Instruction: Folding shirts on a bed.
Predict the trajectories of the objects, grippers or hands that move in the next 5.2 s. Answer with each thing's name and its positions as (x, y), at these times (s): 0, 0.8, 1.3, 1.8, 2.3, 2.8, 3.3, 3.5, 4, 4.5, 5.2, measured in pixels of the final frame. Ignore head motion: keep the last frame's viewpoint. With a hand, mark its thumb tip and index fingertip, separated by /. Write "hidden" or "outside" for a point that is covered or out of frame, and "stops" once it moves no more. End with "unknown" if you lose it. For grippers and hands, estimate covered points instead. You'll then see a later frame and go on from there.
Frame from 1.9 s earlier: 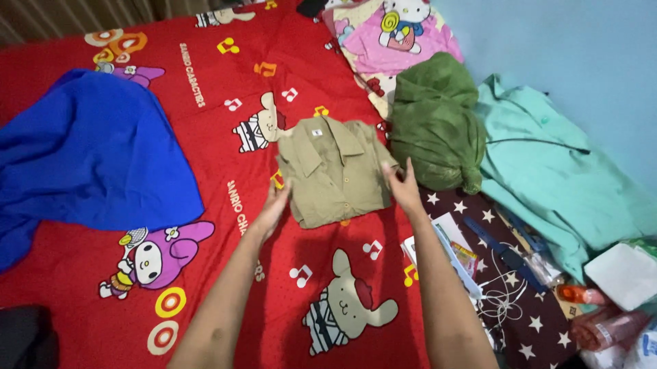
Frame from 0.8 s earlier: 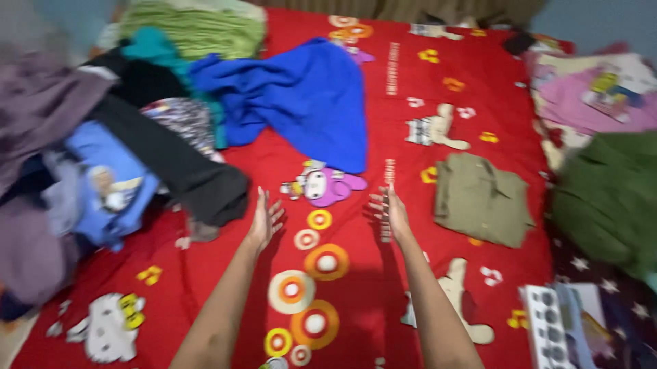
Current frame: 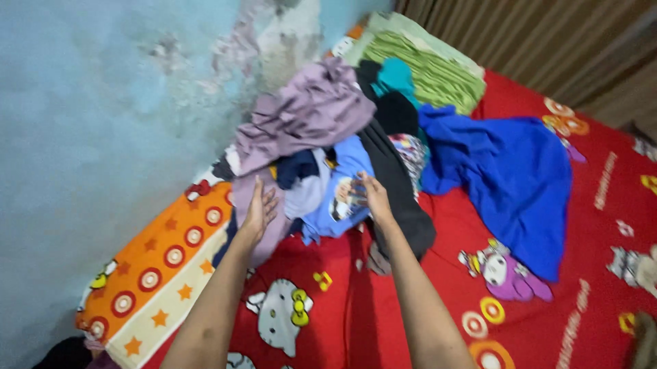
lilac long-sleeved blouse: (303, 115) (303, 122) (352, 213) (400, 362) outside outside outside outside (518, 345) outside outside
left hand: (254, 177)/(261, 182) (253, 167)/(264, 172) (313, 226)/(306, 227) outside outside outside (449, 354)/(451, 345) (479, 337)/(478, 322) (540, 230)/(558, 220) (591, 225)/(584, 184) (551, 221)/(566, 206)
right hand: (365, 172)/(359, 173) (362, 152)/(353, 153) (466, 299)/(448, 290) outside outside outside outside outside outside outside outside

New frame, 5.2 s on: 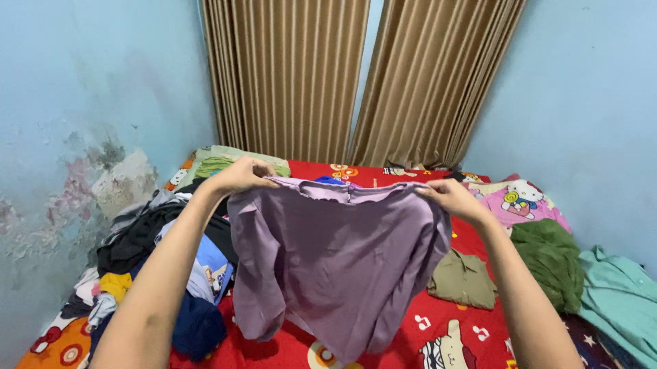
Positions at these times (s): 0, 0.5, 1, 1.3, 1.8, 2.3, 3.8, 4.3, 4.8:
lilac long-sleeved blouse: (339, 261) (346, 244) (351, 256) (349, 272) (335, 267) (325, 258) (334, 261) (346, 270) (347, 236)
left hand: (273, 187)/(276, 179) (277, 176)/(276, 174) (287, 161)/(287, 162) (306, 177)/(289, 181) (307, 175)/(291, 176) (305, 167)/(294, 172) (281, 181)/(268, 186) (257, 180)/(256, 177) (263, 154)/(261, 151)
right hand: (421, 194)/(420, 200) (432, 188)/(431, 189) (431, 182)/(432, 190) (412, 195)/(428, 204) (402, 217)/(405, 204) (378, 207)/(370, 220) (410, 215)/(413, 215) (436, 194)/(445, 192) (450, 188)/(450, 183)

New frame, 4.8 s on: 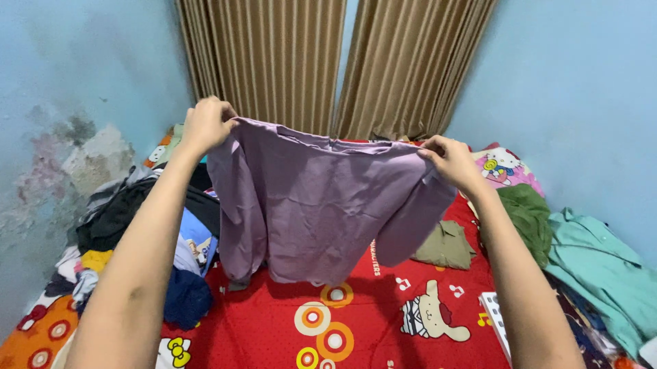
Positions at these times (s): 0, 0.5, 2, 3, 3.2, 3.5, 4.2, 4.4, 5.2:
lilac long-sleeved blouse: (323, 205) (392, 236) (323, 317) (323, 330) (325, 329) (325, 334) (326, 314) (325, 315) (326, 298)
left hand: (236, 125)/(234, 121) (343, 155)/(342, 153) (242, 274)/(250, 265) outside outside outside (247, 309)/(230, 316) (255, 319)/(248, 319) (253, 320)/(248, 324)
right hand: (422, 156)/(423, 151) (493, 219)/(494, 216) outside outside outside outside (412, 316)/(414, 325) (386, 342)/(388, 349) (387, 305)/(387, 303)

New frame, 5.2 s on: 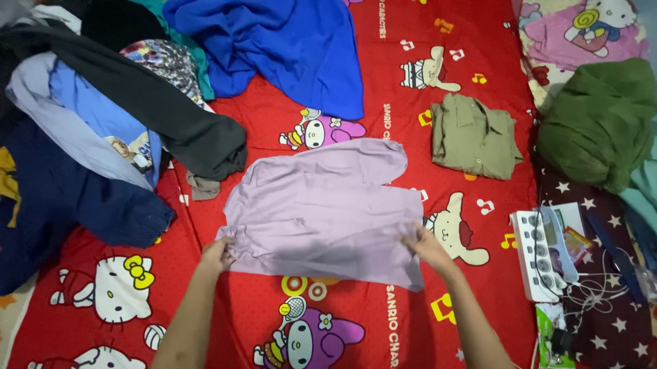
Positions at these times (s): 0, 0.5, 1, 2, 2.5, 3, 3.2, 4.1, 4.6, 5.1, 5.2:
lilac long-sleeved blouse: (323, 217) (321, 221) (321, 222) (320, 223) (324, 222) (329, 258) (331, 280) (327, 276) (326, 277) (322, 296) (322, 294)
left hand: (237, 234)/(233, 235) (233, 262)/(228, 258) (213, 251)/(206, 244) (224, 267)/(222, 269) (227, 274)/(226, 271) (225, 328)/(220, 324) (230, 356)/(224, 353) (259, 238)/(243, 216) (236, 234)/(242, 227) (234, 280)/(243, 270) (232, 290)/(239, 282)
right hand: (399, 239)/(399, 234) (408, 248)/(411, 243) (410, 251)/(418, 242) (404, 260)/(410, 265) (414, 261)/(415, 261) (421, 297)/(424, 295) (428, 320)/(427, 315) (410, 239)/(403, 223) (414, 236)/(410, 235) (410, 286)/(411, 277) (410, 290)/(409, 281)

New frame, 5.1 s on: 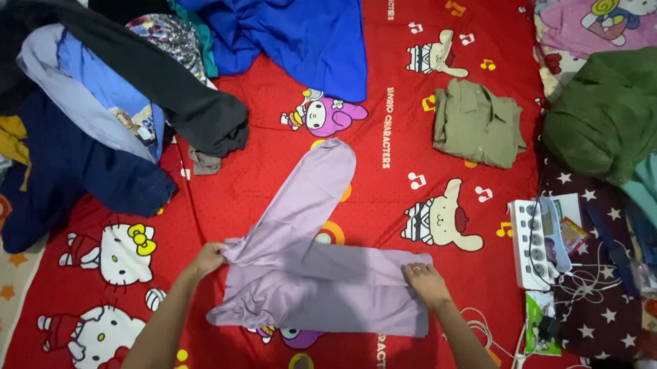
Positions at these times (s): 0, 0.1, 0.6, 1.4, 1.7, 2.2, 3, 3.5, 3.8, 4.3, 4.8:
lilac long-sleeved blouse: (318, 279) (318, 277) (322, 282) (304, 261) (309, 266) (321, 286) (326, 289) stops
left hand: (234, 256)/(243, 248) (232, 266)/(239, 259) (215, 254)/(231, 237) (230, 253)/(233, 251) (229, 239)/(237, 226) (238, 229)/(251, 238) (244, 243)/(245, 241) (224, 286)/(229, 271) (224, 321)/(225, 303) (216, 319)/(223, 313) (239, 316)/(240, 304)
right hand: (406, 275)/(407, 266) (405, 279)/(406, 271) (394, 234)/(395, 234) (337, 156)/(343, 148) (324, 174)/(326, 170) (332, 310)/(315, 301) (423, 269)/(424, 268) (376, 267)/(385, 253) (305, 302)/(304, 289) (335, 329)/(337, 309) (403, 323)/(410, 313)

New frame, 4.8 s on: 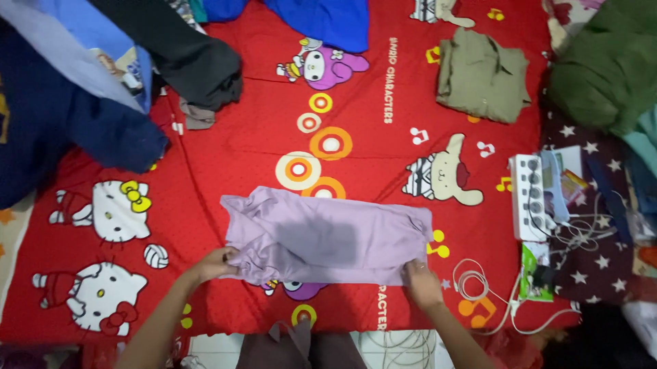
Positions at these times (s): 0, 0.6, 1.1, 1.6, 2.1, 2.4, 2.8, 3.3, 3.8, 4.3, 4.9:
lilac long-sleeved blouse: (326, 240) (325, 245) (324, 248) (325, 256) (324, 252) (327, 254) (325, 249) (326, 249) (323, 250) (299, 248) (281, 245)
left hand: (241, 271)/(241, 260) (254, 262)/(255, 255) (251, 271)/(250, 266) (250, 280)/(249, 268) (258, 214)/(253, 223) (258, 216)/(250, 219) (229, 209)/(237, 221) (234, 280)/(233, 270) (296, 265)/(308, 239) (307, 222)/(306, 228) (261, 214)/(273, 219)
right hand: (401, 272)/(408, 263) (416, 276)/(420, 272) (425, 288)/(425, 284) (421, 292)/(425, 291) (422, 230)/(423, 237) (419, 239)/(425, 235) (412, 233)/(427, 238) (410, 243)/(426, 245) (406, 237)/(425, 224) (342, 242)/(352, 225) (315, 236)/(330, 222)

